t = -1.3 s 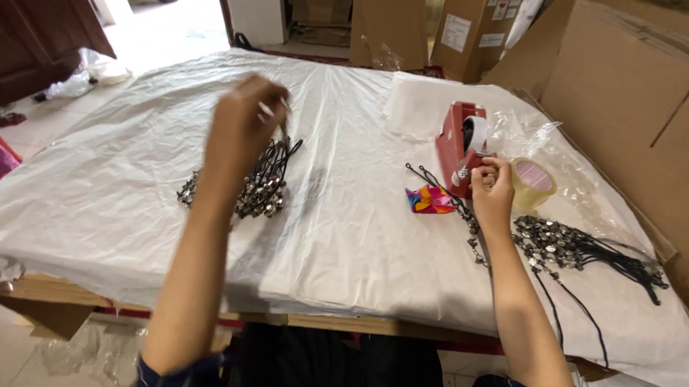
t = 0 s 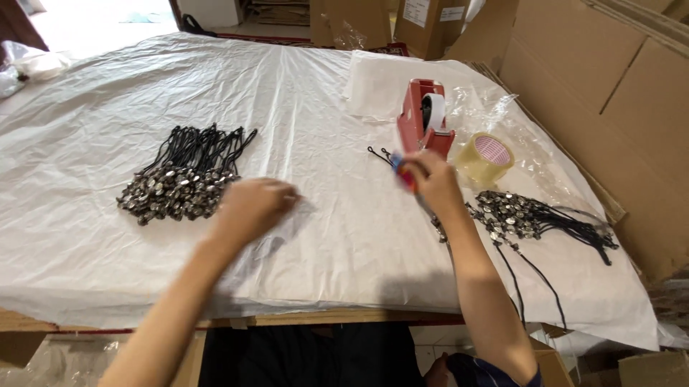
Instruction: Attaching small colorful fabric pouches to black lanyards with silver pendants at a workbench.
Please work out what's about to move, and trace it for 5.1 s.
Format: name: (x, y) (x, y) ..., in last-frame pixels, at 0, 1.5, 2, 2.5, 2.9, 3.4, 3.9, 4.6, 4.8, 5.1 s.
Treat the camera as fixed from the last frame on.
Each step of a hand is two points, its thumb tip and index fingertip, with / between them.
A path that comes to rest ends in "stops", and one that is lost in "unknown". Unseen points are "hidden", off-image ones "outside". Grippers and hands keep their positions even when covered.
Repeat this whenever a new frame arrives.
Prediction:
colorful fabric pouch: (405, 172) (406, 194) (407, 190) (449, 175) (415, 176) (386, 174) (390, 177) (384, 177) (391, 165) (403, 165)
black lanyard with silver pendants: (282, 218) (368, 179) (376, 172) (429, 157) (369, 195) (387, 204) (400, 203) (384, 206) stops
left hand: (289, 203)/(295, 199) (381, 156)/(379, 153) (375, 185)/(377, 172) (353, 163)/(354, 159) (331, 129)/(326, 127) (380, 165)/(376, 144) (393, 176)/(391, 165) (386, 171)/(385, 160) (376, 159)/(380, 147) (365, 155)/(367, 138)
right hand: (405, 167)/(402, 163) (404, 163)/(401, 149) (405, 158)/(406, 159) (468, 145)/(466, 147) (424, 144)/(430, 141) (395, 173)/(395, 143) (397, 167)/(409, 131) (376, 179)/(386, 149) (392, 162)/(396, 151) (412, 155)/(412, 142)

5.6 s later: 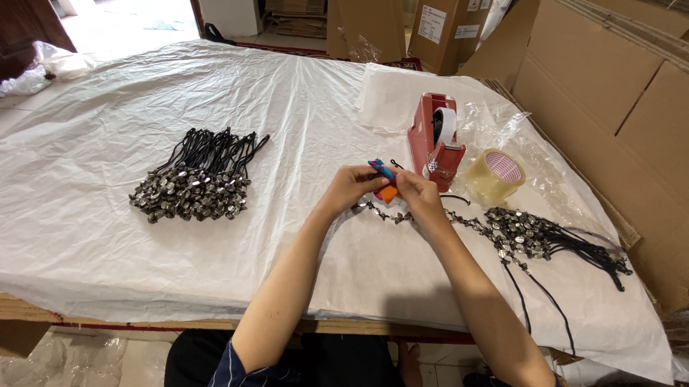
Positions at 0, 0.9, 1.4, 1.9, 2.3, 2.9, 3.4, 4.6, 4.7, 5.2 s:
colorful fabric pouch: (384, 182) (398, 182) (414, 175) (395, 179) (385, 185) (378, 186) (394, 187) (395, 180) (388, 185) (391, 190)
black lanyard with silver pendants: (385, 216) (387, 217) (385, 217) (378, 223) (371, 222) (370, 222) (382, 220) (388, 220) (384, 219) (401, 225)
left hand: (390, 183)/(389, 177) (388, 196)/(389, 194) (386, 183)/(390, 174) (388, 177)/(385, 165) (359, 145)/(358, 142) (367, 147)/(366, 143) (354, 144)/(353, 145) (380, 160)/(380, 160) stops
right hand: (394, 173)/(386, 166) (391, 185)/(392, 166) (421, 166)/(424, 156) (388, 182)/(392, 161) (395, 176)/(386, 168) (394, 182)/(391, 176) (389, 184)/(387, 183) (393, 168)/(387, 164) (381, 180)/(381, 173) (391, 175)/(389, 192)

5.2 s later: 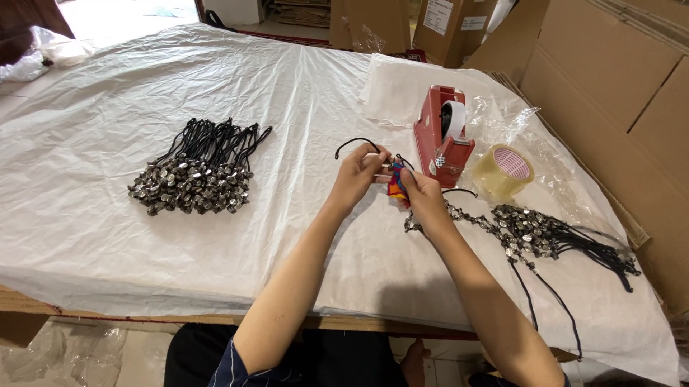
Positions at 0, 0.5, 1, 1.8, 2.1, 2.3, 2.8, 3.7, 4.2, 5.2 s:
colorful fabric pouch: (398, 184) (402, 180) (390, 181) (399, 169) (396, 179) (393, 182) (405, 176) (401, 175) (400, 181) (396, 181)
black lanyard with silver pendants: (408, 220) (407, 215) (398, 207) (391, 197) (394, 203) (393, 203) (403, 200) (391, 176) (382, 175) (383, 181)
left hand: (387, 152)/(389, 151) (385, 151)/(386, 151) (372, 144)/(372, 142) (387, 153)/(382, 147) (396, 157)/(390, 151) (395, 155)/(389, 149) (399, 166)/(394, 160) (391, 159)/(384, 149) (385, 154)/(380, 144) (378, 145)/(377, 142)
right hand: (399, 168)/(396, 185) (407, 161)/(398, 182) (389, 179)/(389, 191) (396, 172)/(391, 176) (386, 180)/(386, 185) (391, 179)/(392, 193) (411, 164)/(395, 178) (400, 170)/(392, 191) (410, 163)/(398, 166) (434, 161)/(388, 160)

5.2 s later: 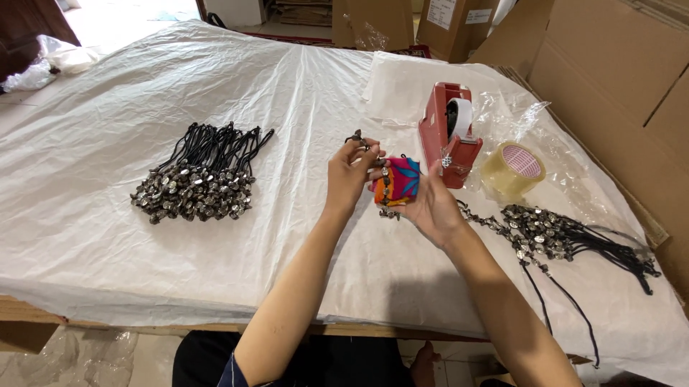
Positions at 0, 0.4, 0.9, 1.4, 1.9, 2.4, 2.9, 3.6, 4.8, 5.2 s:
colorful fabric pouch: (397, 181) (384, 191) (395, 183) (415, 171) (396, 181) (403, 175) (405, 176) (393, 185) (410, 189) (401, 193)
black lanyard with silver pendants: (384, 181) (381, 169) (383, 164) (379, 160) (369, 147) (368, 163) (365, 159) (374, 153) (390, 189) (383, 167)
left hand: (379, 145)/(377, 142) (378, 147)/(376, 143) (391, 169)/(381, 139) (376, 151)/(364, 124) (372, 147)/(359, 123) (392, 170)/(382, 139) (382, 161)/(373, 138) (364, 146)/(354, 130) (400, 167)/(403, 191) (393, 165)/(386, 147)
right hand: (435, 159)/(389, 159) (380, 193)/(377, 189) (391, 178)/(391, 187) (422, 166)/(406, 170) (393, 179)/(390, 192) (402, 172)/(394, 181) (405, 172)/(401, 191) (398, 181)/(386, 193) (414, 166)/(404, 182) (393, 184)/(394, 169)

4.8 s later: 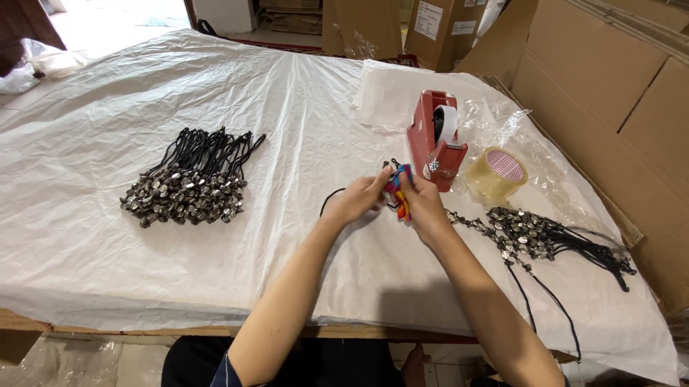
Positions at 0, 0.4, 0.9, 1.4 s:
colorful fabric pouch: (399, 191) (390, 195) (416, 172) (409, 178)
black lanyard with silver pendants: (380, 191) (373, 170) (373, 173) (382, 173)
left hand: (390, 170)/(392, 193) (382, 168)/(376, 150) (375, 162)/(369, 140) (390, 169)/(387, 143)
right hand: (403, 169)/(393, 184) (382, 186)/(383, 172) (418, 167)/(418, 163) (414, 172)/(410, 157)

